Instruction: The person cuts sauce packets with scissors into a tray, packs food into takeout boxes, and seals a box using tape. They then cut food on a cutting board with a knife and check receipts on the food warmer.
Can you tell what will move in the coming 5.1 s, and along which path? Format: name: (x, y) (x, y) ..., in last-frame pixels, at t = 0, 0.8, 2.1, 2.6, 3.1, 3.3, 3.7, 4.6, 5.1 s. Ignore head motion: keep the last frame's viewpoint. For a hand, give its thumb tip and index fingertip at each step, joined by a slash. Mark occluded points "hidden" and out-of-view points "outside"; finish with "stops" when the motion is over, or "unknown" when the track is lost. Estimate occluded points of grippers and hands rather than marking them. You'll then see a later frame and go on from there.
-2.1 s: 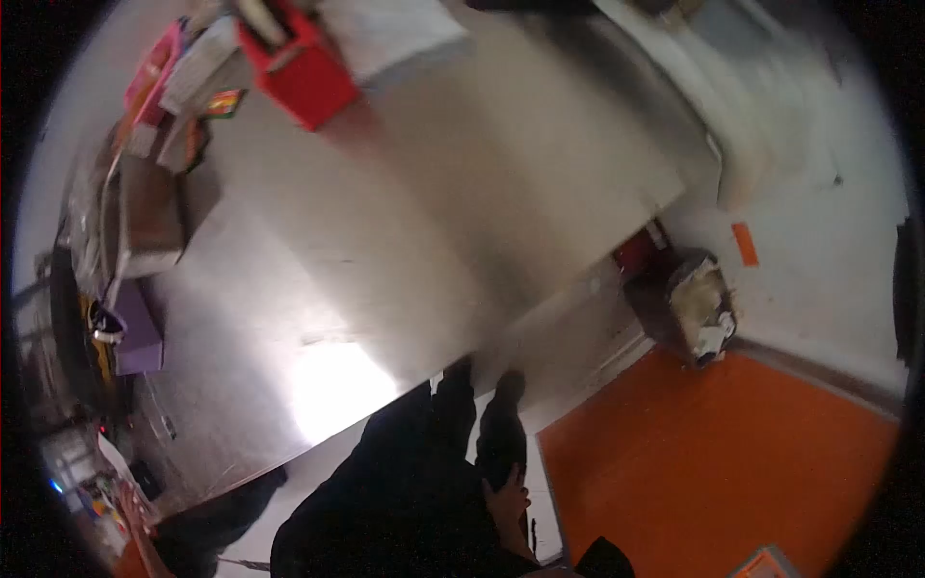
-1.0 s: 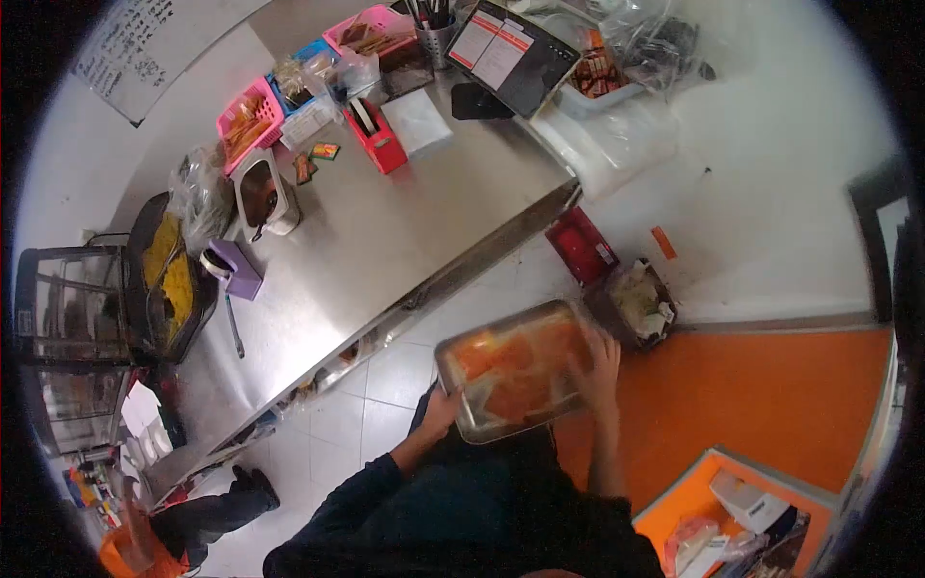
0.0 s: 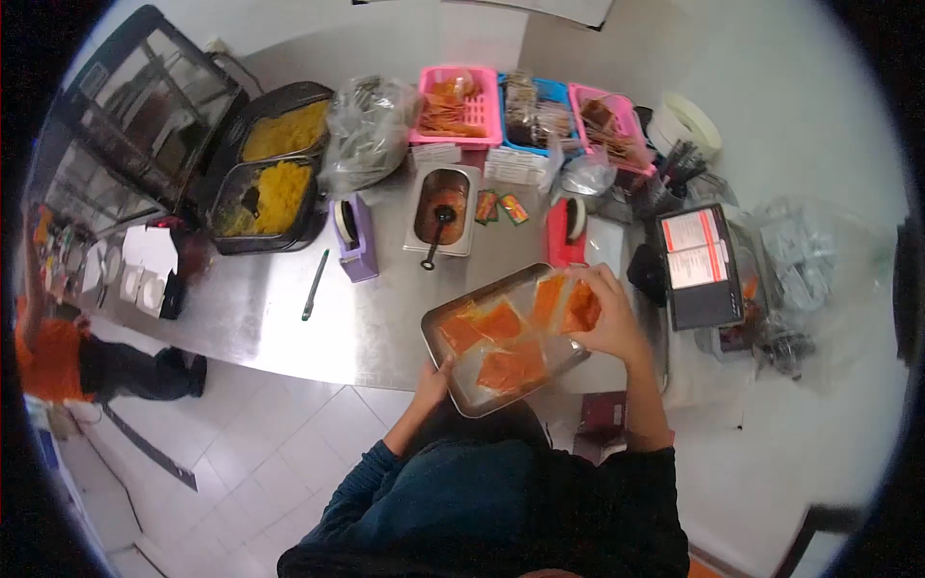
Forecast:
rectangular steel tray: (506, 340) (490, 324) stops
small steel sauce container with ladle: (442, 210) (442, 210) (424, 237) (459, 180) stops
orange sauce packet: (578, 306) (530, 302) (538, 308) hidden hidden hidden hidden hidden hidden
orange sauce packet: (500, 371) (483, 356) stops
orange sauce packet: (528, 361) (514, 343) stops
orange sauce packet: (499, 322) (486, 309) stops
orange sauce packet: (461, 329) (449, 315) stops
left hand: (452, 355)/(447, 345) (439, 363)/(400, 355) (455, 251)/(429, 193) (488, 188)/(458, 135) (393, 331)/(353, 325) (308, 452)/(284, 459) (201, 495)/(194, 495) (87, 317)/(84, 316) (72, 281)/(66, 291)
right hand: (569, 331)/(572, 274) (515, 318)/(519, 305) (537, 327)/(534, 320) (529, 331)/(530, 320) (516, 330)/(527, 305) (431, 370)/(427, 350) (296, 410)/(287, 394) (130, 362)/(136, 358) (121, 314)/(126, 312)

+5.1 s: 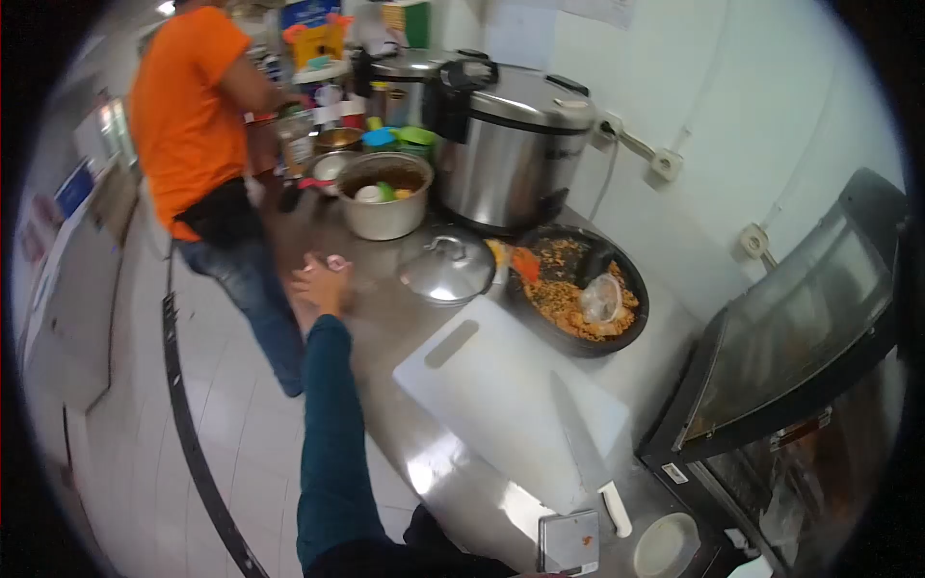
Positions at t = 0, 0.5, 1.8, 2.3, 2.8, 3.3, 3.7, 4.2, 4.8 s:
pink-handled scissors: (330, 263) (336, 293) hidden hidden hidden hidden hidden hidden hidden
left hand: (347, 266)/(305, 256) (339, 286)/(335, 291) unknown
right hand: (486, 533)/(490, 525) outside unknown

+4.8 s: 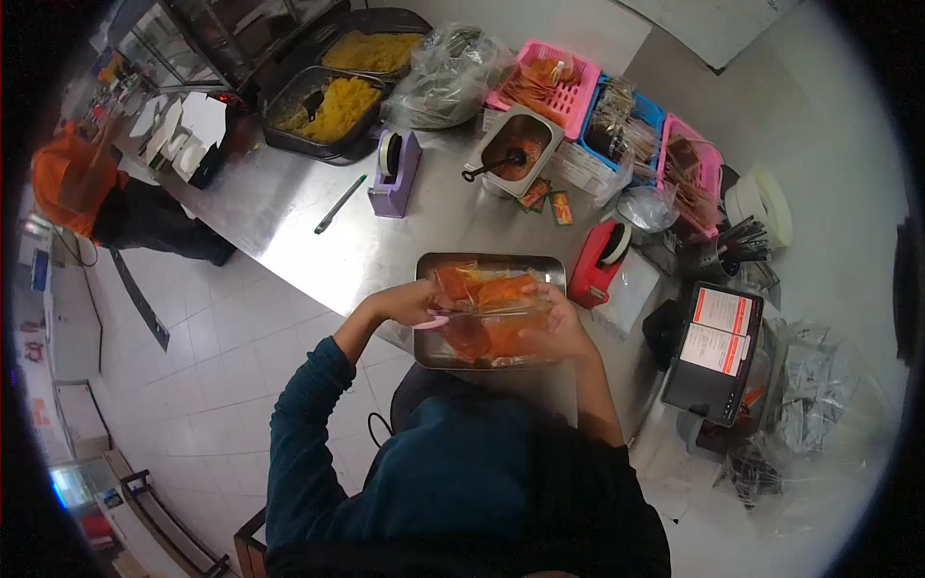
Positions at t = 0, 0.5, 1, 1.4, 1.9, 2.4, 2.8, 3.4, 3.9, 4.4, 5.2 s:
pink-handled scissors: (462, 315) (483, 323) (498, 325) (427, 305) (338, 306) (347, 307) (373, 318) (372, 325) (378, 313) (382, 318) (389, 324)
orange sauce packet: (515, 329) (515, 342) (510, 354) (509, 295) (590, 108) (570, 87) (570, 87) (570, 87) (570, 87) hidden hidden
orange sauce packet: (464, 337) (464, 337) (464, 337) (464, 337) (464, 337) (464, 337) (464, 337) (492, 289) (588, 151) (546, 72) hidden
left hand: (445, 321)/(457, 316) (471, 327)/(493, 313) (495, 329)/(508, 321) (425, 328)/(435, 301) (356, 321)/(346, 294) (364, 319)/(352, 295) (384, 339)/(375, 304) (383, 346)/(373, 313) (387, 336)/(378, 305) (390, 341)/(382, 311) (396, 351)/(384, 316)
right hand: (520, 336)/(524, 289) (515, 346)/(511, 299) (511, 358)/(506, 291) (554, 312)/(550, 262) (593, 91)/(595, 65) (594, 163)/(595, 156) (472, 357)/(478, 318) (495, 311)/(503, 304) (612, 134)/(605, 137) (535, 293)/(537, 288) (479, 331)/(478, 318)

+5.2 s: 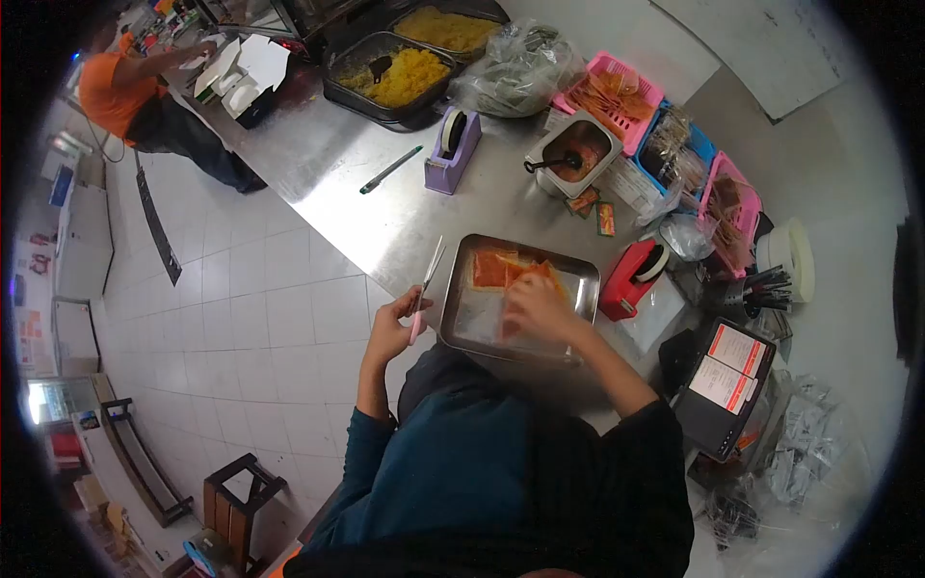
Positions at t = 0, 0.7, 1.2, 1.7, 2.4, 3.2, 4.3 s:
pink-handled scissors: (423, 295) (438, 303) (440, 285) (428, 295) (435, 292) (438, 302) (488, 298)
orange sauce packet: (513, 316) (571, 285) (651, 181) (634, 99) hidden hidden hidden
orange sauce packet: (545, 282) (545, 282) (545, 282) (537, 284) (547, 274) (523, 299) (549, 276)
left hand: (424, 323)/(420, 287) (438, 310)/(439, 287) (437, 298)/(438, 274) (430, 322)/(424, 287) (434, 314)/(425, 280) (424, 322)/(430, 299) (470, 311)/(488, 288)
right hand: (511, 319)/(513, 307) (572, 289)/(570, 274) (651, 183)/(650, 167) (551, 288)/(564, 252) (570, 289)/(572, 284) (533, 300)/(556, 282) (563, 321)/(567, 269)

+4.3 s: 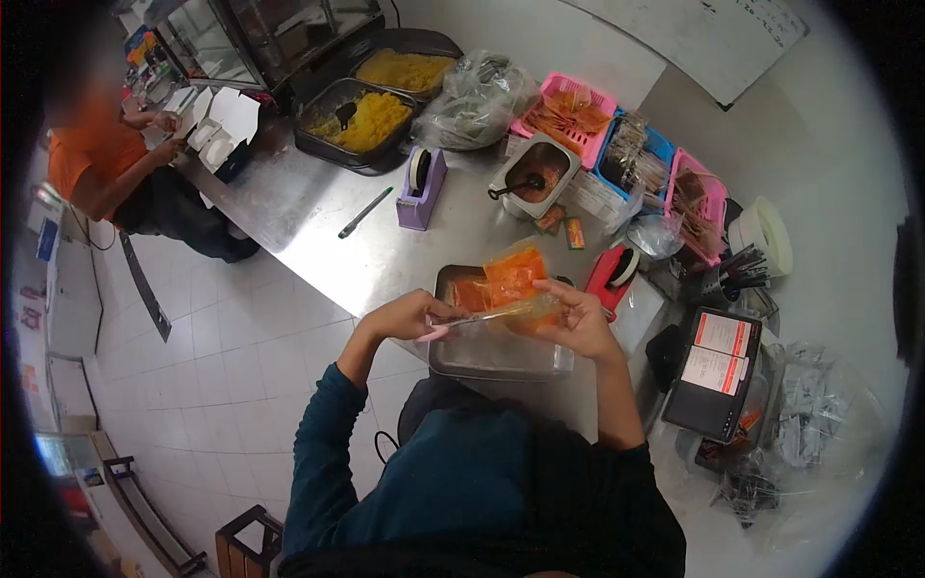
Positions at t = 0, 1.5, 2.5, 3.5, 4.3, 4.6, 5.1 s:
pink-handled scissors: (468, 321) (507, 323) (483, 342) (391, 305) (423, 316) (394, 329) (396, 302)
orange sauce packet: (520, 292) (532, 320) (566, 308) (594, 110) (589, 122) hidden hidden
orange sauce packet: (503, 305) (503, 305) (503, 305) (503, 305) (504, 299) (530, 304) (589, 109)
left hand: (453, 335)/(467, 312) (499, 337)/(503, 326) (465, 350)/(485, 338) (401, 327)/(399, 298) (425, 341)/(423, 302) (399, 350)/(394, 310) (403, 328)/(396, 290)
right hand: (540, 332)/(537, 283) (545, 342)/(538, 281) (580, 345)/(566, 282) (611, 103)/(630, 88) (503, 317)/(502, 303) (535, 307)/(533, 298) (607, 116)/(610, 104)

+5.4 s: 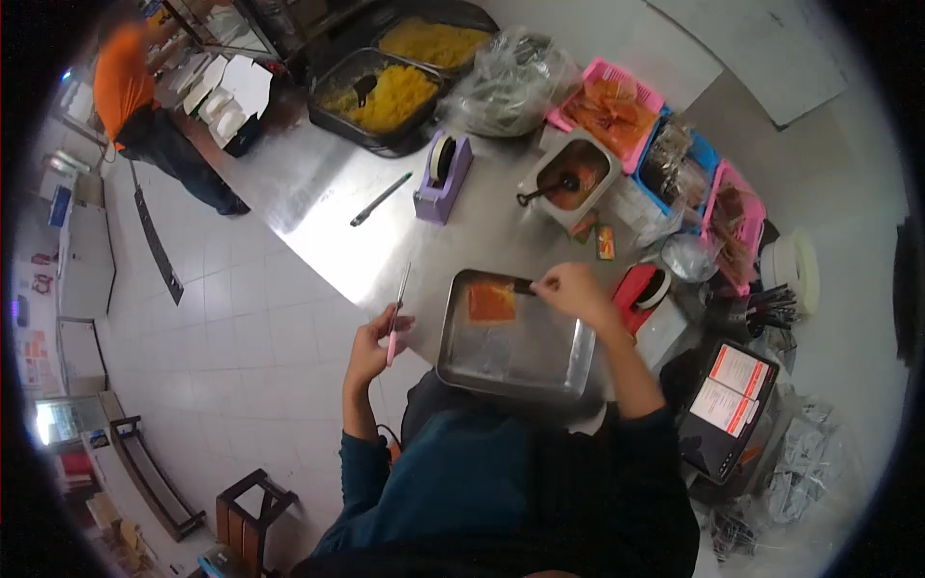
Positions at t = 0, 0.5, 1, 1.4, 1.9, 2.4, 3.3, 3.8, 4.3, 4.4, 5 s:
rectangular steel tray: (517, 335) (517, 335) (517, 335) (517, 335) (517, 335) (517, 335) (525, 375) (574, 491) (583, 577) outside outside
pink-handled scissors: (397, 318) (396, 316) (402, 298) (385, 296) (393, 290) (422, 291) (443, 321) (479, 346) (498, 459) (488, 462) (462, 420)
orange sauce packet: (491, 302) (513, 310) (660, 117) (633, 104) (628, 101) (664, 97) hidden hidden hidden hidden hidden
left hand: (403, 344)/(396, 302) (405, 340)/(399, 302) (410, 320)/(405, 289) (398, 309)/(388, 290) (407, 304)/(396, 281) (429, 306)/(425, 282) (452, 334)/(459, 315) (482, 372)/(488, 351) (488, 474)/(499, 459) (479, 476)/(492, 461) (453, 434)/(451, 417)
right hand: (536, 289)/(543, 283) (525, 308)/(538, 279) (681, 111)/(696, 105) (617, 135)/(617, 127) (635, 116)/(640, 105) (679, 204)/(690, 186) (588, 407)/(582, 412) (563, 540)/(562, 533) (543, 576)/(546, 568) outside/(549, 575) outside/(547, 574)

